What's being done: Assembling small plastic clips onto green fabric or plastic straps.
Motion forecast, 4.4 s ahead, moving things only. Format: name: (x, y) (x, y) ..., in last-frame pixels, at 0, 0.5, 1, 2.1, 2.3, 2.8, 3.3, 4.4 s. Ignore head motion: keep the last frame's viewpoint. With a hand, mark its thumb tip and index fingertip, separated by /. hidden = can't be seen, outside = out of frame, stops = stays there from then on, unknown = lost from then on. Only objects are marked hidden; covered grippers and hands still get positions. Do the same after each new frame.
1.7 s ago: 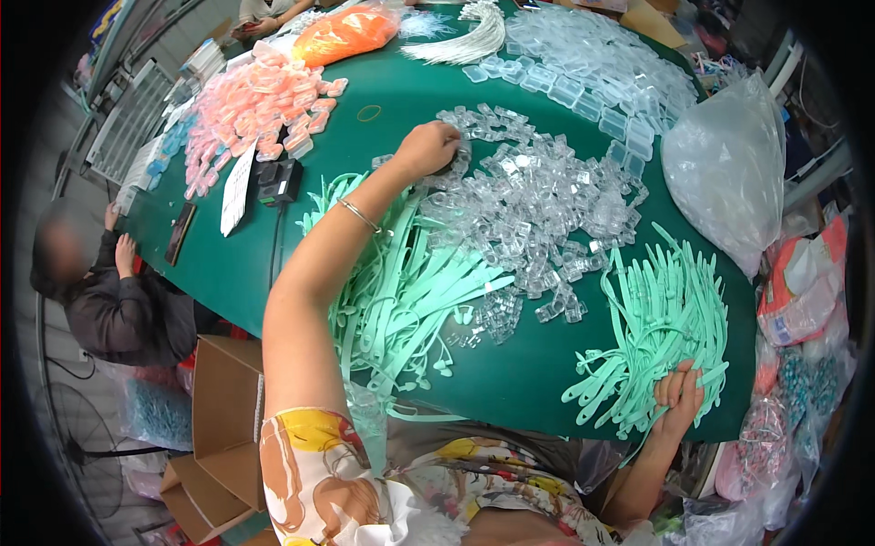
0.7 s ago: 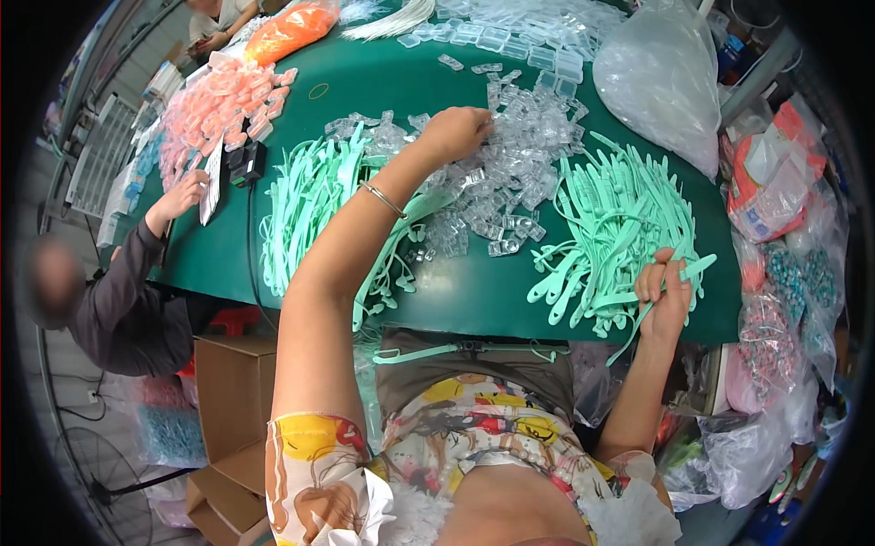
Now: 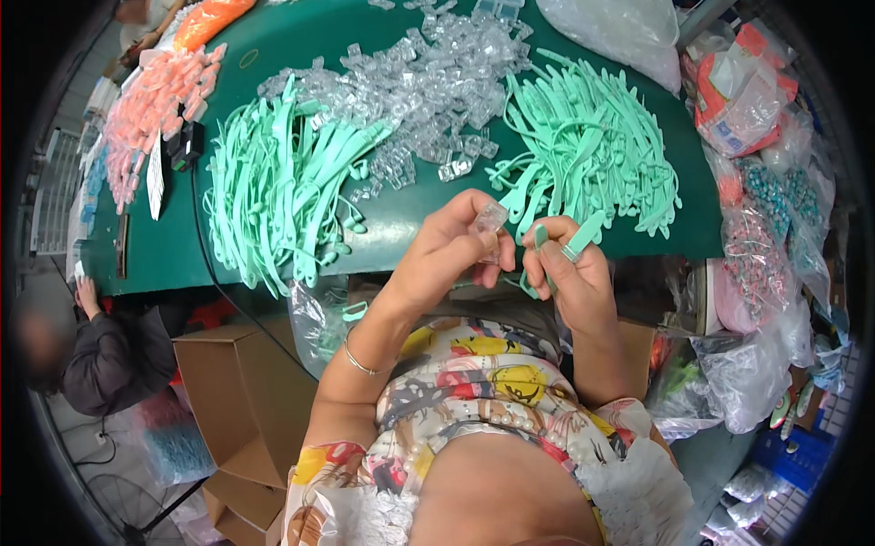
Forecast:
mint green strap: (563, 259) (525, 273) (519, 270) (489, 279) (489, 283) (487, 278) (508, 270) (509, 282)
clear plastic clip: (491, 217) (479, 261) (489, 268) (460, 278) (445, 295) hidden hidden hidden
left hand: (492, 229)/(498, 225) (465, 244)/(483, 265) (472, 247)/(483, 272) (452, 263)/(460, 272) (449, 273)/(451, 282) (466, 275)/(463, 257) (487, 294)/(479, 285) (465, 276)/(475, 292)
right hand: (545, 243)/(526, 240) (511, 264)/(503, 263) (504, 258)/(493, 260) (468, 293)/(473, 268) (473, 293)/(475, 273) (474, 277)/(475, 260) (496, 272)/(505, 283) (482, 288)/(485, 268)

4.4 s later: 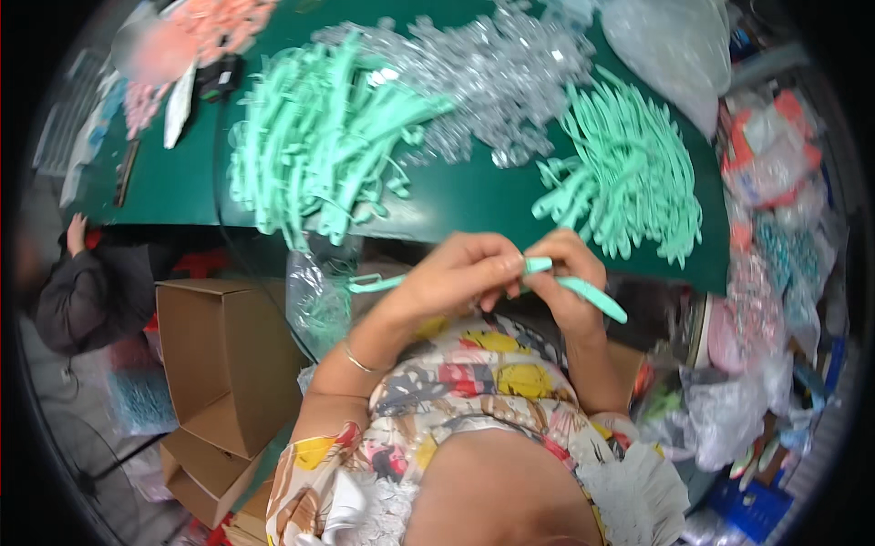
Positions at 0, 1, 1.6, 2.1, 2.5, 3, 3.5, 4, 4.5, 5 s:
mint green strap: (554, 276) (526, 277) (544, 267) (532, 268) (529, 271) (547, 268) (528, 263) (528, 266) (531, 271) (519, 279)
clear plastic clip: hidden (477, 197) (512, 236) (512, 250) (511, 253) (514, 253) (505, 259) (514, 262) (520, 271) hidden
left hand: (519, 260)/(519, 279) (475, 208)/(494, 213) (498, 239)/(502, 259) (497, 240)/(494, 275) (494, 236)/(498, 278) (513, 254)/(510, 263) (508, 253)/(513, 251) (509, 252)/(500, 260) (517, 266)/(512, 252) (526, 294)/(509, 294)
right hand: (523, 278)/(532, 258) (522, 261)/(523, 242) (553, 256)/(546, 254) (539, 253)/(527, 255) (534, 256)/(522, 257) (533, 255)/(534, 249) (511, 273)/(521, 249) (509, 273)/(518, 251) (511, 277)/(522, 257) (533, 270)/(538, 290)

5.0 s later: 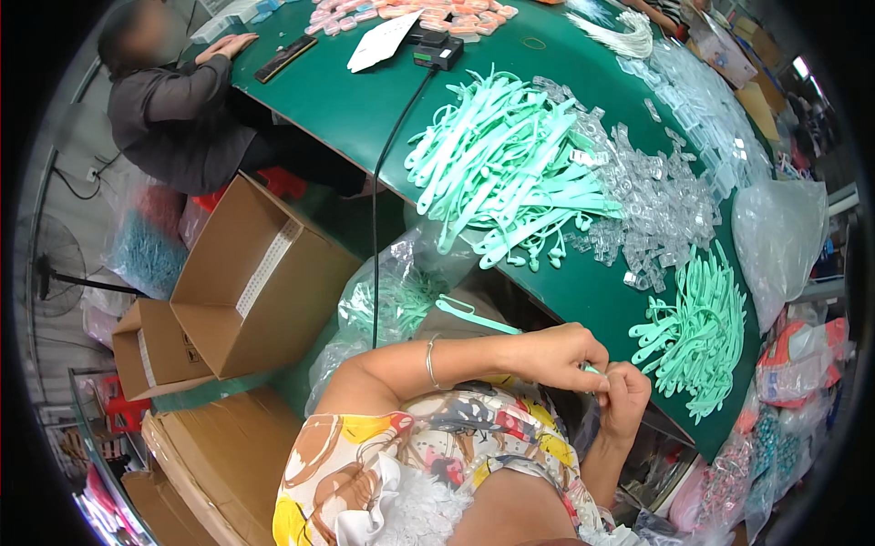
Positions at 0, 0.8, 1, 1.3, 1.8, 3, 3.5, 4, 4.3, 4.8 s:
mint green strap: (595, 371) (605, 381) (611, 383) (553, 365) (551, 355) hidden hidden hidden hidden hidden
left hand: (600, 385)/(583, 379) (601, 378)/(587, 393) (596, 379)/(583, 388) (495, 347)/(508, 331) (435, 146)/(434, 128) (420, 24)/(419, 23) (426, 13)/(429, 17) (407, 15)/(412, 15) (397, 45)/(398, 42) (445, 69)/(430, 63)
right hand: (609, 369)/(604, 386) (594, 382)/(608, 370) (605, 387)/(618, 376) (596, 398)/(606, 384) (606, 378)/(608, 372) (627, 373)/(627, 374) (624, 379)/(626, 377) unknown

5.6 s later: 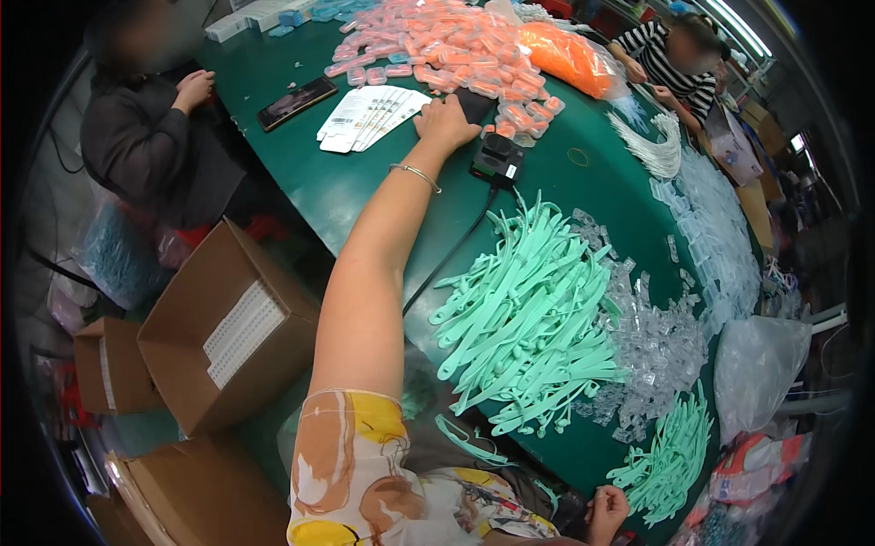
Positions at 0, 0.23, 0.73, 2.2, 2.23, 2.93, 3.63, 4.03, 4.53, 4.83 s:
black power bank: (468, 108) (465, 108) (424, 145) (417, 152) (417, 153) (383, 167) (388, 175) (390, 177) (394, 196) (392, 203)
clear case of orange earplugs: hidden hidden (450, 127) (448, 166) stops
left hand: (474, 127)/(451, 100) (467, 131)/(444, 103) (417, 175)/(400, 132) (426, 165)/(408, 129) (421, 168)/(406, 128) (371, 184)/(392, 139) (365, 188)/(401, 150) (365, 188)/(402, 156) (363, 201)/(410, 178) (363, 206)/(413, 188)

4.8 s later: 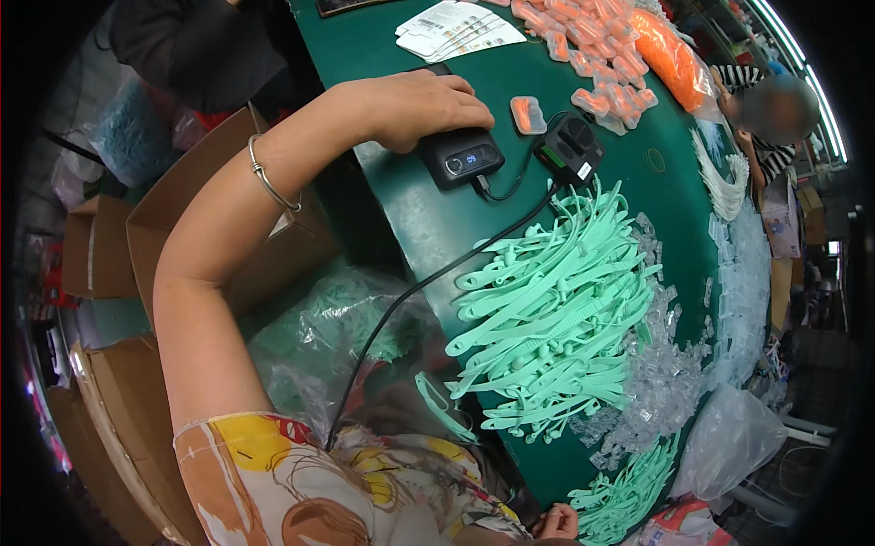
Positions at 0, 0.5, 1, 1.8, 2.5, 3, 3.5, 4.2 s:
left hand: (415, 126)/(480, 125) (405, 129)/(478, 129) (403, 129)/(440, 83) (397, 119)/(430, 80) (392, 110)/(422, 74) (457, 111)/(476, 87) (452, 186)/(408, 91) (437, 181)/(420, 104)

